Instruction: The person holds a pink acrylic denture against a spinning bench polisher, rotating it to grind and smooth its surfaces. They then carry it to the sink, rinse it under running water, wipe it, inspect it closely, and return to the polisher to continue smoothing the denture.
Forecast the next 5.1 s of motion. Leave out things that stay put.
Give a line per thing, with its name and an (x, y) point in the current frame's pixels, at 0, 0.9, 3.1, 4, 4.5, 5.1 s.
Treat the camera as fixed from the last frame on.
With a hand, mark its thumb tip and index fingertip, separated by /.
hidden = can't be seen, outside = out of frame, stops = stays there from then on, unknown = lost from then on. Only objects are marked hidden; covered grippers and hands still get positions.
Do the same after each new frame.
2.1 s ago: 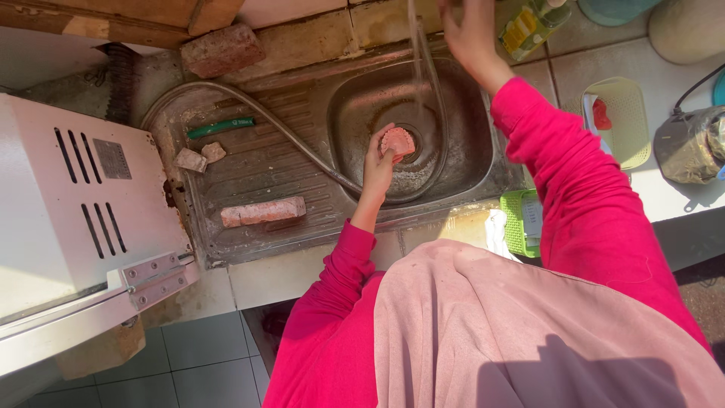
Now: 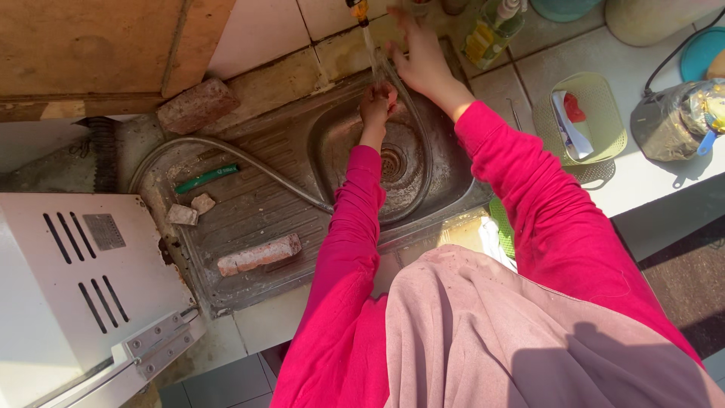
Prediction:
dark pink upper dental cast: (387, 100) (379, 99) (435, 218) (490, 173) (525, 144) (541, 143)
white paper slips: (537, 215) (537, 215) (537, 215) (537, 215) (537, 215) (560, 188)
left hand: (388, 74)/(391, 72) (374, 80)/(375, 67) (366, 41)/(373, 45) (492, 179)/(479, 180) (553, 203)/(540, 197) (537, 203)/(542, 206)
right hand: (378, 47)/(385, 7) (372, 94)/(370, 72) (424, 227)/(425, 209) unknown

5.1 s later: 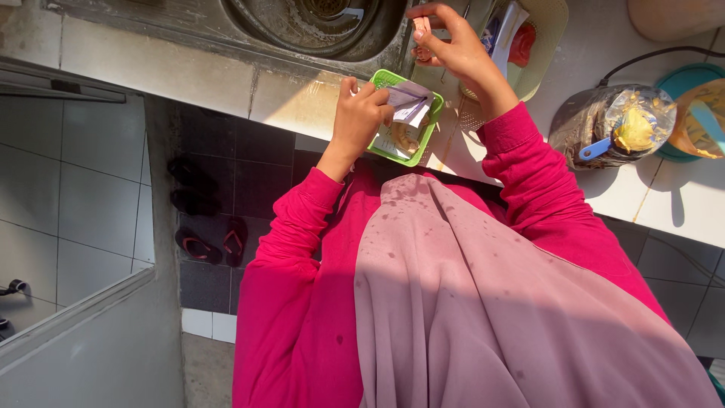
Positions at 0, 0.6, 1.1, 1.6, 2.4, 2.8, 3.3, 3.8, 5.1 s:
dark pink upper dental cast: (423, 40) (425, 34) (426, 42) (429, 45) (463, 75) (446, 80) (451, 75) (448, 73) (451, 85)
pale pink horseshoe-shaped lower dental cast: (404, 138) (404, 138) (401, 130) (397, 122) (418, 72) (420, 79) (423, 81) (423, 83) (427, 92)
white paper slips: (410, 104) (417, 103) (403, 93) (362, 117) stops
left hand: (390, 114)/(389, 116) (395, 119)/(391, 87) (406, 122)/(391, 117) (398, 133)/(385, 111) (412, 91)/(406, 43) (419, 109)/(405, 58) (428, 115)/(409, 58) (436, 126)/(403, 62) (444, 136)/(411, 62)
right hand: (416, 32)/(411, 14) (424, 27)/(419, 9) (426, 42)/(421, 13) (422, 78)/(430, 22) (455, 108)/(474, 48) (434, 112)/(444, 55) (442, 112)/(450, 46) (456, 101)/(450, 54) (467, 116)/(469, 65)

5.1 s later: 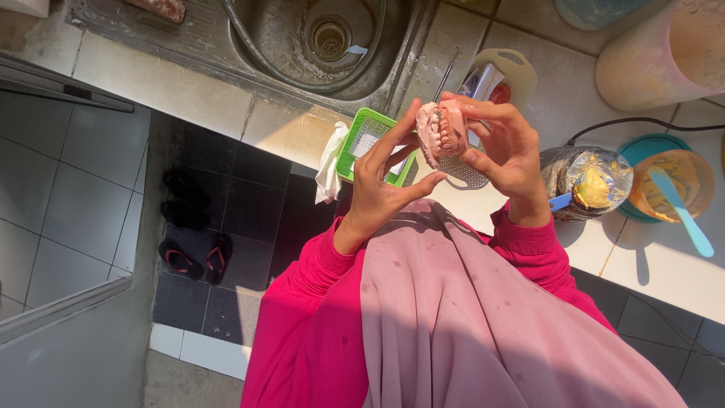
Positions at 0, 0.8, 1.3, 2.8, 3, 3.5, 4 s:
dark pink upper dental cast: (451, 128) (472, 115) (473, 123) (448, 122) (447, 117) (430, 102) (440, 129)
pale pink horseshoe-shaped lower dental cast: (428, 133) (418, 132) (412, 128) (423, 127) (423, 122) (410, 107) (420, 124)
left hand: (441, 175)/(415, 104) (409, 154)/(418, 100) (385, 137)/(411, 110) (437, 166)/(407, 101) (436, 162)/(407, 97) (425, 141)/(397, 84) (422, 162)/(409, 113)
right hand: (464, 158)/(468, 112) (510, 106)/(477, 75) (510, 113)/(476, 83) (455, 152)/(471, 107) (451, 146)/(465, 105) (437, 122)/(445, 89) (436, 157)/(458, 125)

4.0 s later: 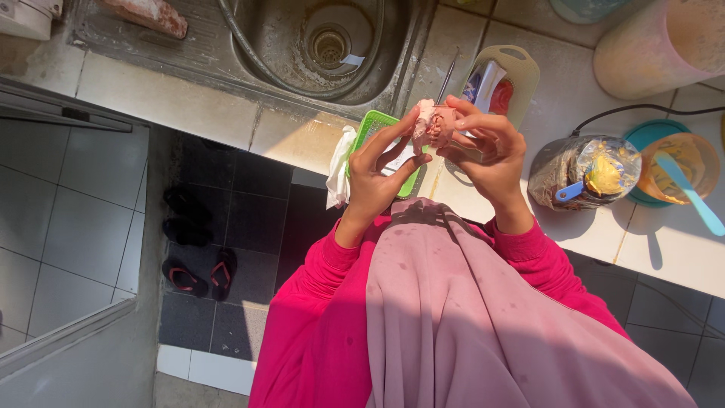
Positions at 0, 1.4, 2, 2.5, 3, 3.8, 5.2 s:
dark pink upper dental cast: (444, 127) (439, 140) (434, 129) (436, 123) (434, 122) (441, 142) (413, 159)
pale pink horseshoe-shaped lower dental cast: (424, 124) (414, 149) (425, 151) (427, 140) (433, 143) (437, 166) (420, 183)
left hand: (428, 161)/(412, 113) (414, 182)/(422, 117) (399, 153)/(443, 139) (396, 138)/(450, 127) (400, 140)/(453, 135) (422, 171)/(419, 124) (441, 197)/(421, 144)
right hand: (441, 155)/(462, 122) (460, 161)/(453, 135) (458, 140)/(444, 117) (454, 132)/(445, 106) (440, 162)/(435, 104) (432, 177)/(452, 124) (424, 183)/(429, 138)

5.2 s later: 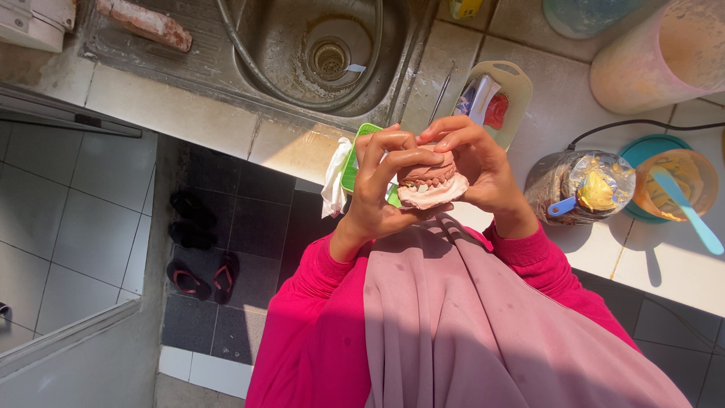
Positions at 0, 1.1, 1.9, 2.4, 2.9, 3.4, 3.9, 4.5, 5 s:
dark pink upper dental cast: (426, 169) (432, 145) (451, 120) (459, 170) (459, 203) (475, 198) (454, 196) hidden hidden
pale pink horseshoe-shaped lower dental cast: (433, 193) (426, 169) (431, 119) (439, 156) (405, 142) (350, 153) (289, 137) (252, 127) (248, 145)
left hand: (453, 207)/(434, 154) (438, 193)/(414, 122) (435, 149)/(421, 107) (432, 173)/(434, 146) (385, 139)/(406, 124) (331, 158)/(342, 160) (269, 146)/(288, 129) (252, 126)/(240, 114) (245, 143)/(238, 133)
right hand: (436, 192)/(442, 148) (430, 185)/(462, 136) (443, 146)/(464, 132) (457, 187)/(480, 164) (462, 193)/(464, 189) (486, 179)/(493, 175) (475, 144)/(471, 131) outside outside

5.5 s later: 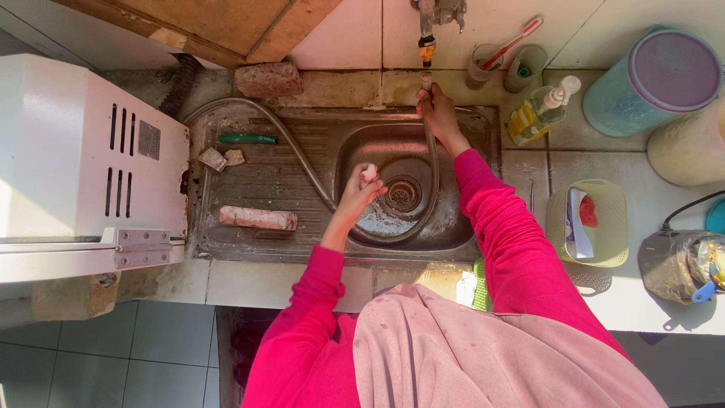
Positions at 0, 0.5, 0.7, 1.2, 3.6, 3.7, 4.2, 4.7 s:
pale pink horseshoe-shaped lower dental cast: (369, 175) (410, 141) (420, 146) (422, 150) (264, 259) (240, 260) (166, 269) (136, 265)
left hand: (380, 177)/(378, 163) (427, 133)/(421, 127) (437, 135)/(430, 131) (431, 146)/(424, 135) (246, 259)/(253, 236) (223, 262)/(231, 238) (161, 283)/(153, 260) (109, 281)/(109, 269)
right hand: (417, 81)/(413, 87) (409, 66)/(406, 77) (410, 64)/(407, 80) (413, 58)/(409, 79) (353, 12)/outside (315, 94)/(309, 66) (171, 286)/(171, 266) (140, 262)/(147, 254)

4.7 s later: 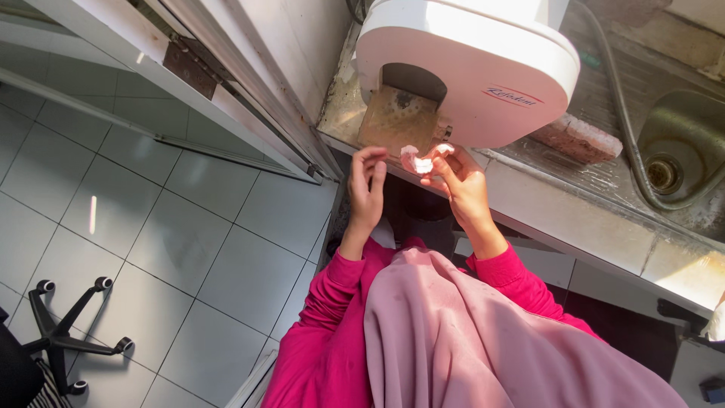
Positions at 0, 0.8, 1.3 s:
pale pink horseshoe-shaped lower dental cast: (423, 160) (412, 161) (409, 165)
left hand: (381, 164)/(380, 151) (368, 31)/(394, 32) (382, 63)/(385, 53)
right hand: (438, 160)/(434, 153) (427, 164)/(426, 158) (422, 170)/(423, 166)

